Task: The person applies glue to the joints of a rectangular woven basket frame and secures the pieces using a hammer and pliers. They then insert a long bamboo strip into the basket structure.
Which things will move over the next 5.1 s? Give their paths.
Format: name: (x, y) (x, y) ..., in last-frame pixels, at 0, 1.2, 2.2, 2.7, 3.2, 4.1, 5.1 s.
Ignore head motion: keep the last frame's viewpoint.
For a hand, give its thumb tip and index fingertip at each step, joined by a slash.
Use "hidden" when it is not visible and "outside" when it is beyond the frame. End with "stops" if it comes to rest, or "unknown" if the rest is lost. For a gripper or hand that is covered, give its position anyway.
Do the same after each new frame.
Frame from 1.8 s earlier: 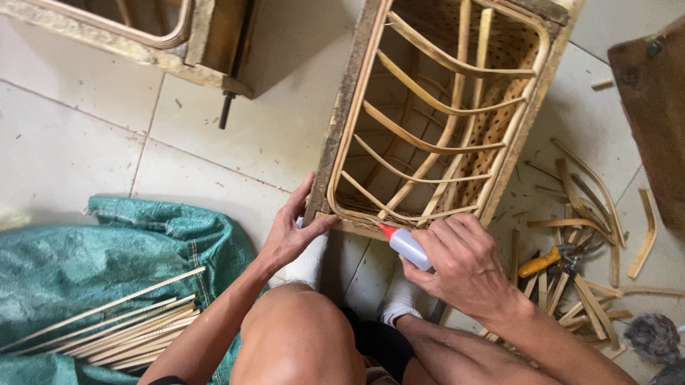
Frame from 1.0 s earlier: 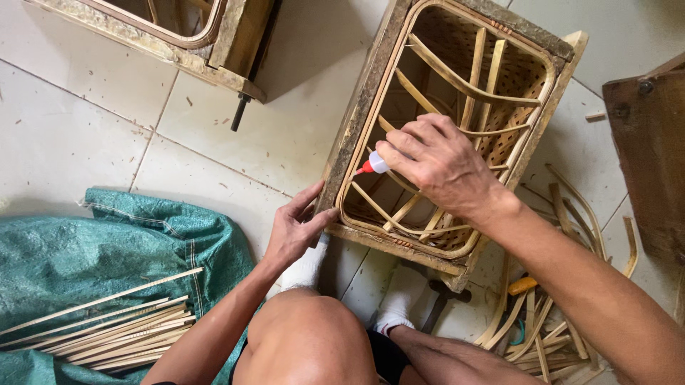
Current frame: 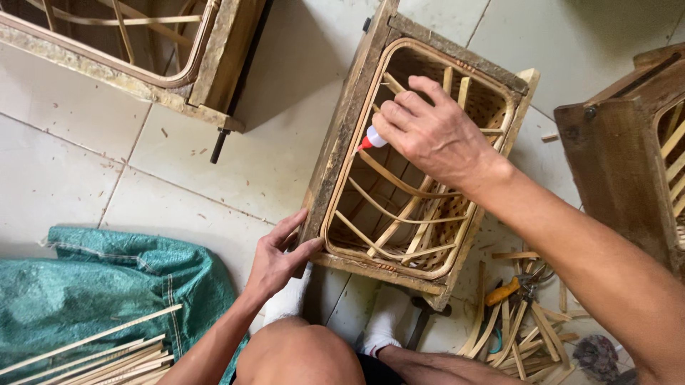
wooden mould with woven basket frame: (420, 158) (410, 167) (410, 167) (407, 168) (402, 170) (390, 168) (377, 163)
small glue bottle with red cap: (376, 137) (395, 85) (387, 116) (405, 91) (459, 67) (483, 90) (512, 178)
left hand: (317, 242)/(308, 210) (312, 250)/(304, 216) (310, 250)/(302, 217) (310, 250)/(303, 216) (306, 252)/(295, 221) (291, 250)/(281, 222) (293, 277)/(268, 216)
right hand: (389, 126)/(384, 115) (408, 67)/(402, 65) (395, 105)/(389, 97) (411, 78)/(414, 72) (459, 79)/(470, 55) (494, 102)/(497, 78) (522, 196)/(528, 168)

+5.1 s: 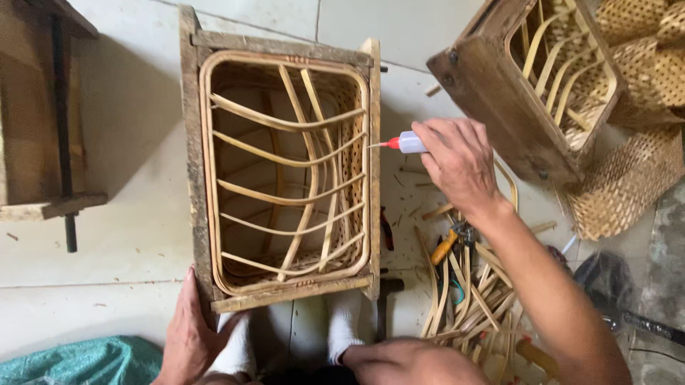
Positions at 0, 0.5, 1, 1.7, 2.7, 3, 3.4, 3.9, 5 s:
wooden mould with woven basket frame: (287, 171) (280, 156) (278, 163) (275, 154) (287, 160) (288, 158) (292, 156) (293, 150) (375, 274)
small glue bottle with red cap: (410, 142) (381, 205) (366, 204) (383, 129) (365, 276) (355, 282) (342, 276) (322, 274) (442, 209)
left hand: (244, 316)/(188, 270) (182, 285)/(146, 230) (178, 280)/(137, 227) (177, 281)/(140, 230) (185, 277)/(153, 231) (189, 273)/(155, 226) (193, 272)/(160, 225) (203, 268)/(172, 223) (209, 319)/(174, 253)
right hand: (425, 155)/(418, 128) (402, 200)/(381, 192) (384, 195)/(368, 189) (397, 114)/(390, 115) (361, 284)/(363, 263) (360, 291)/(366, 275) (345, 283)/(353, 269) (321, 281)/(332, 269) (453, 215)/(432, 197)

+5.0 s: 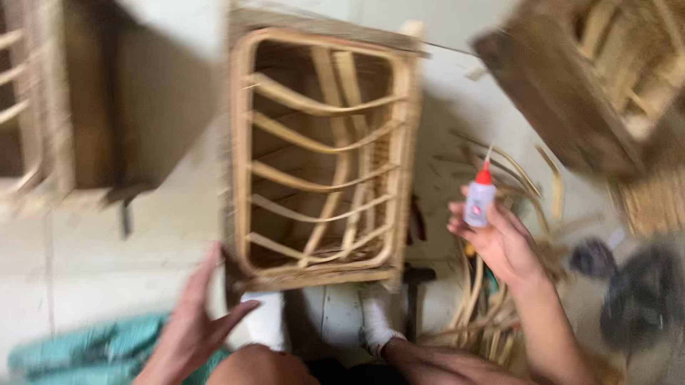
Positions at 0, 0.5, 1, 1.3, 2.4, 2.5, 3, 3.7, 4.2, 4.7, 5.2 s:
small glue bottle with red cap: (479, 199) (637, 231) (439, 283) (419, 376) hidden hidden hidden hidden hidden hidden hidden
small glue bottle with red cap: hidden hidden hidden hidden hidden hidden outside (385, 334) (471, 302) (487, 299) (491, 307)
large brass-handled scissors: hidden (474, 366) (474, 366) (474, 366) (474, 366) (474, 366) (474, 366) (474, 366) (474, 366) outside (549, 369)
left hand: (246, 300)/(214, 237) (322, 213)/(341, 174) (376, 206)/(404, 183) (380, 227)/(407, 212) (278, 216)/(296, 195) (277, 223)/(295, 202) (429, 328)/(455, 314) (383, 327)/(397, 337) (480, 315)/(488, 296) (495, 310)/(511, 294) (492, 318)/(508, 308)
right hand: (492, 206)/(469, 186) (636, 260)/(624, 209) (439, 299)/(434, 279) outside/(414, 370) outside outside outside outside (416, 351)/(433, 345) (431, 384)/(454, 384) (479, 363)/(532, 348)

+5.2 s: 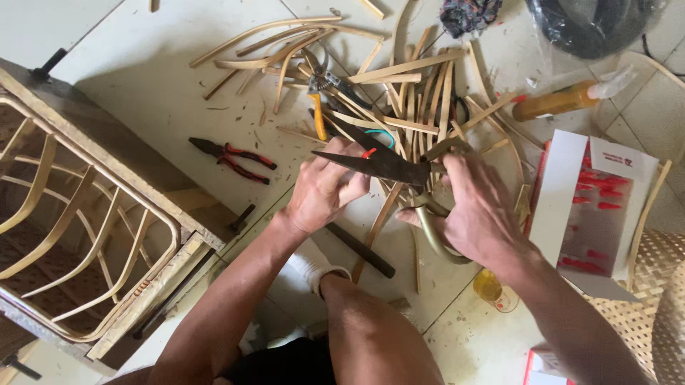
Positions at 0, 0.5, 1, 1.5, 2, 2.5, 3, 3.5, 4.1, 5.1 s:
small glue bottle with red cap: (356, 167) (348, 162) (324, 161) (271, 174) (294, 193) (287, 208) (263, 207) (288, 222) (350, 216) (354, 205)
large brass-handled scissors: (417, 174) (422, 168) (430, 179) (434, 198) stops
thin clear glue nozzle tube: hidden hidden hidden hidden hidden hidden hidden hidden (580, 195) (353, 187)
white cardboard box of glue bottles: (592, 212) (592, 212) (592, 212) (592, 212) (572, 208) (554, 196) (550, 194) (559, 197) (578, 205) (578, 205)
left hand: (370, 174)/(369, 153) (358, 166)/(355, 156) (343, 162)/(334, 148) (297, 176)/(282, 168) (318, 193)/(309, 183) (312, 206)/(304, 194) (291, 205)/(276, 198) (315, 218)/(305, 204) (376, 227)/(371, 206) (330, 197)/(368, 198)
right hand: (400, 218)/(439, 159) (404, 204)/(455, 152) (413, 196)/(439, 188) (428, 207)/(454, 187) (490, 218)/(513, 218) (511, 228)/(507, 219) (542, 201)/(550, 200) (517, 215)/(525, 221) (596, 198)/(601, 190) (364, 186)/(371, 168)

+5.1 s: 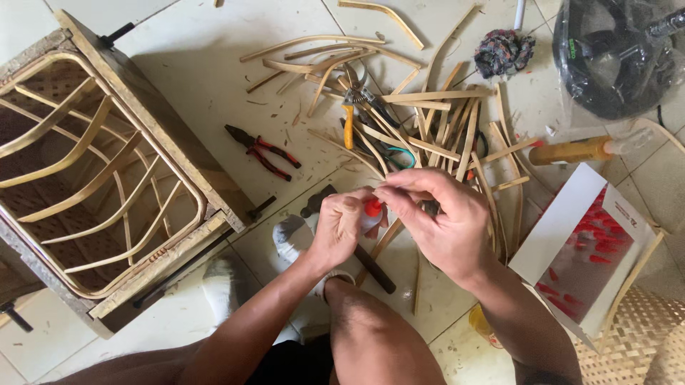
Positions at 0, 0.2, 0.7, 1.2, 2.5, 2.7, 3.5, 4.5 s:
small glue bottle with red cap: (371, 213) (369, 211) (368, 202) (333, 169) (315, 168) (303, 165) (291, 165) (308, 164)
green-handled scissors: (394, 153) (394, 153) (394, 153) (394, 153) (394, 153) (394, 153) (391, 176) (402, 170)
thin clear glue nozzle tube: (378, 192) (374, 189) (385, 161) (326, 128) (336, 96) (312, 103) (299, 81) (324, 79)
left hand: (353, 199)/(384, 209) (358, 192)/(382, 208) (346, 172)/(383, 195) (314, 125)/(350, 149) (317, 117)/(342, 107) (305, 117)/(328, 98) (285, 116)/(306, 97) (305, 115)/(326, 94)
right hand: (388, 193)/(398, 177) (381, 192)/(386, 165) (374, 174)/(361, 167) (348, 194)/(345, 170) (415, 71)/(408, 76) (406, 149)/(407, 161) (378, 183)/(392, 184) (398, 176)/(411, 156)

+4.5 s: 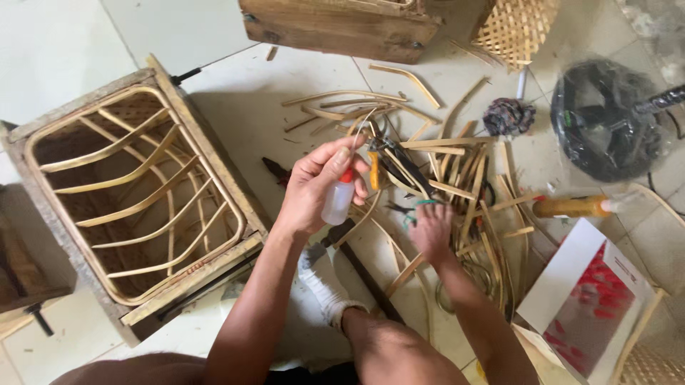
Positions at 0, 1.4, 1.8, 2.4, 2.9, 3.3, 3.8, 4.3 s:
small glue bottle with red cap: (339, 197) (333, 201) (325, 199) (321, 199) (323, 200) (316, 196) (342, 162) (296, 125)
green-handled scissors: (415, 212) (353, 186) (339, 186) (335, 188) (343, 189) (399, 216) (398, 234) (398, 234)
thin clear glue nozzle tube: (362, 126) (339, 126) (327, 129) (319, 130) (324, 145) (313, 143) hidden hidden
left hand: (343, 154)/(361, 138) (326, 161)/(336, 135) (317, 165)/(325, 138) (312, 164)/(321, 139) (317, 164)/(323, 136) (303, 150)/(322, 130) (324, 113)/(349, 108) (261, 80)/(292, 84)
right hand: (409, 217)/(422, 199) (345, 203)/(371, 196) (340, 206)/(361, 186) (335, 206)/(354, 193) (334, 206)/(351, 196) (394, 222)/(404, 219) (355, 181)/(352, 153) (297, 144)/(296, 123)

